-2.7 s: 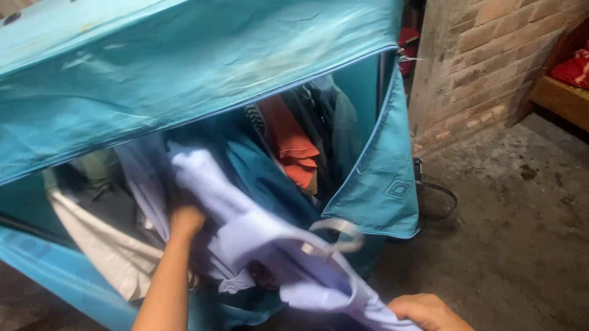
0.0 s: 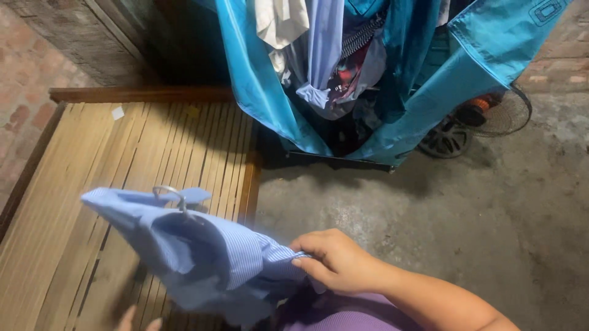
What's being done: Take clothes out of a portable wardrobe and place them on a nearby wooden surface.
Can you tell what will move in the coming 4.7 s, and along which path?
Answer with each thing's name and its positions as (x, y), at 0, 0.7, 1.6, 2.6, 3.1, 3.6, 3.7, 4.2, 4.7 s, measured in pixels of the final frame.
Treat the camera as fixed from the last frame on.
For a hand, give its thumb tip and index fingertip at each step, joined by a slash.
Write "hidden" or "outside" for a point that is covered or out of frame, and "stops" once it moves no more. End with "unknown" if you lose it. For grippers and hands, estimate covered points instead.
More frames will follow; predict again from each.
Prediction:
blue striped shirt on hanger: (202, 253) (271, 230) (290, 187) (124, 227) outside (9, 279) outside (1, 306) outside
left hand: (159, 314)/(131, 301) (277, 232)/(244, 210) (313, 266)/(260, 243) (107, 274)/(70, 270) outside outside outside outside outside
right hand: (296, 263)/(289, 254) (404, 272)/(394, 260) (375, 238)/(368, 223) outside/(97, 293) (158, 283)/(151, 273) outside outside outside outside

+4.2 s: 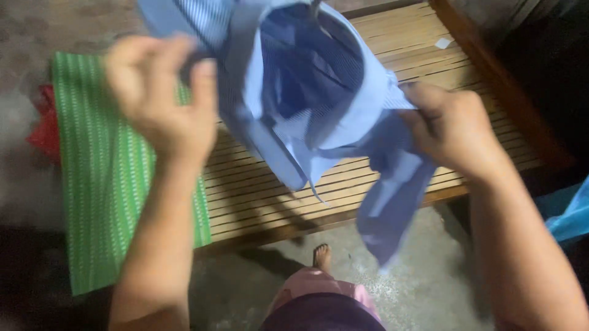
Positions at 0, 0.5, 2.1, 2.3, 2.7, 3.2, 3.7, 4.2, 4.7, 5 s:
blue striped shirt on hanger: (304, 110) (268, 188) (273, 155) stops
left hand: (210, 63)/(188, 43) (159, 108)/(144, 108) (318, 220)/(314, 208) (378, 212)/(375, 201) outside outside outside outside outside outside
right hand: (405, 112)/(396, 93) (332, 112)/(325, 92) (587, 309)/outside outside outside outside outside outside outside outside

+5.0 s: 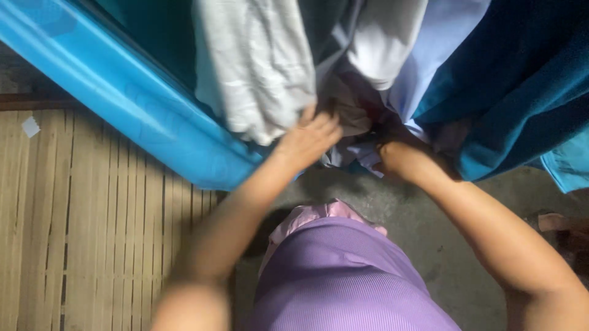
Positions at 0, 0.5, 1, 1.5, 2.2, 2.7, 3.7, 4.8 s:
white long-sleeved shirt: (258, 64) (211, 76) (198, 92) (198, 92) (57, 150) (39, 114) stops
lavender-blue long-sleeved shirt: (433, 51) (405, 59) (365, 67) (336, 81) (343, 72) (351, 59) (177, 40) (181, 27)
dark teal buttoned shirt: (488, 64) (476, 65) (445, 69) (402, 80) (419, 69) (470, 42) (446, 14) outside
teal fleece garment: (529, 110) (547, 98) (524, 90) (487, 91) (510, 84) (526, 89) outside outside
cream garment: (350, 115) (350, 115) (350, 115) (251, 121) (223, 84) (326, 123) stops
left hand: (328, 140)/(335, 129) (320, 113)/(314, 103) (383, 165)/(355, 152) (262, 139)/(254, 135) (211, 99)/(189, 77) (334, 231)/(334, 193) (181, 90)/(185, 34) (183, 19)/outside
right hand: (378, 167)/(381, 157) (437, 125)/(439, 116) (402, 135)/(401, 128) (410, 128)/(402, 118) (394, 196)/(383, 184) (570, 219)/(558, 203) (531, 81)/(540, 48) outside

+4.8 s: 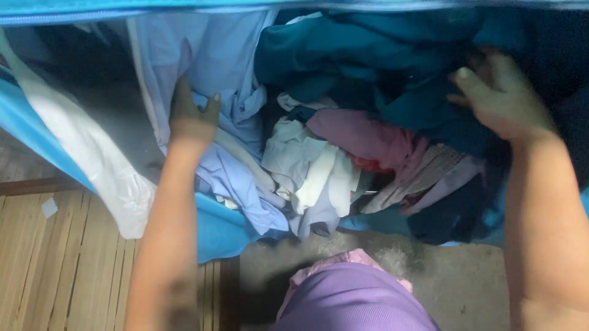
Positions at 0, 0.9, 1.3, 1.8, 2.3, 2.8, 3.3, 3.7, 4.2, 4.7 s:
lavender-blue long-sleeved shirt: (212, 101) (197, 113) (254, 131) (254, 131) (254, 131) (254, 131) (254, 131) (254, 131) (192, 132) (267, 105)
dark teal buttoned shirt: (377, 69) (337, 92) (346, 83) (411, 127) (411, 127) (411, 127) (411, 127) (411, 127) (381, 84) (350, 79)
teal fleece garment: (552, 92) (519, 118) (500, 111) (546, 167) (546, 167) (546, 167) (546, 167) (546, 167) (524, 124) (508, 125)
dark grey garment: hidden (257, 157) (268, 234) (294, 253) (291, 246) (342, 247) (341, 296) stops
pale lilac-grey shirt: hidden (274, 134) (274, 134) (274, 134) (349, 86) (363, 86) (306, 221) (311, 224) (304, 161) (316, 190)
left hand: (214, 96)/(180, 70) (243, 147)/(235, 135) (213, 170)/(242, 162) (222, 175)/(249, 162) outside (301, 326)/(285, 314) (304, 180)/(312, 159) (321, 185)/(314, 159) (210, 175)/(192, 159) (295, 133)/(294, 120)
right hand: (458, 74)/(462, 51) (386, 122)/(406, 78) (370, 125)/(394, 80) (339, 231)/(316, 202) (384, 105)/(381, 95) (363, 111)/(377, 73) (372, 291)/(356, 274) (316, 239)/(308, 206) (422, 84)/(421, 64) (366, 134)/(368, 103)

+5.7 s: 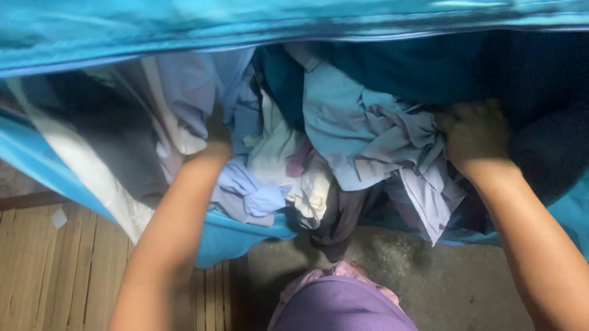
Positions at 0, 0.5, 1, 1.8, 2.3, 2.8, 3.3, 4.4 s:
lavender-blue long-sleeved shirt: (207, 101) (264, 98) (254, 108) (247, 135) (253, 118) (223, 132) (223, 153) (210, 166)
dark teal buttoned shirt: (405, 74) (398, 77) (395, 96) (395, 96) (395, 96) (395, 96) (395, 96) hidden
teal fleece garment: (548, 138) (535, 135) (490, 174) stops
dark grey garment: (339, 221) (339, 221) (339, 221) (339, 221) (373, 200) (344, 225) (368, 216) (382, 232)
pale lilac-grey shirt: (387, 143) (367, 147) (331, 139) (409, 138) (415, 135) (371, 183) (433, 180) (415, 169)
cream garment: (304, 184) (304, 184) (304, 184) (338, 174) (293, 146) (267, 154) (300, 167) (264, 171)
left hand: (283, 122)/(275, 92) (281, 126)/(267, 100) (280, 139)/(263, 119) (299, 210)/(309, 186) (288, 168)/(309, 154) (272, 179)/(288, 167) (277, 189)/(289, 180) (250, 197)/(257, 193)
right hand: (448, 135)/(436, 124) (428, 147)/(422, 132) (348, 194)/(336, 177) (396, 170)/(381, 160) (400, 166)/(381, 152) (364, 228)/(354, 209) (398, 198)/(393, 186) (415, 197)/(421, 191)

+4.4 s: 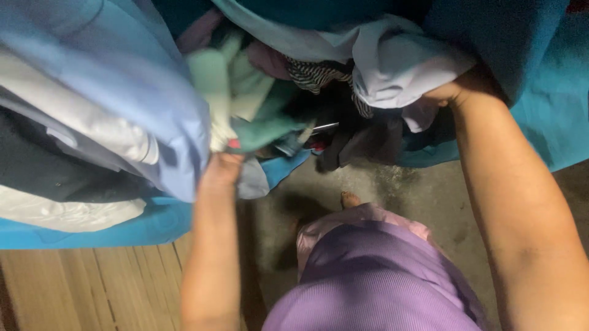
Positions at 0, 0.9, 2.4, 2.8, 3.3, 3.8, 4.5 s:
lavender-blue long-sleeved shirt: (147, 92) (12, 99) (157, 38) (157, 38) hidden hidden hidden
dark teal buttoned shirt: hidden hidden outside (117, 40) outside (139, 81) (139, 81)
dark grey garment: (359, 143) (346, 129) (429, 12) (396, 11) (370, 101) (295, 51) outside
pale lilac-grey shirt: (400, 64) (367, 50) (288, 35) (252, 40) (186, 92) (158, 75) (158, 75)
cream garment: (225, 92) (130, 50) hidden hidden hidden hidden hidden
left hand: (212, 124)/(220, 118) (127, 128)/(120, 113) (352, 113)/(344, 81) (317, 131)/(298, 106) (294, 225)/(289, 196) (446, 163)/(447, 124) (455, 130)/(517, 37)
right hand: (400, 98)/(407, 91) (367, 105)/(369, 90) (357, 213)/(339, 178) (382, 68)/(416, 6) (408, 93)/(360, 48) (298, 181)/(278, 152) (372, 98)/(397, 40)

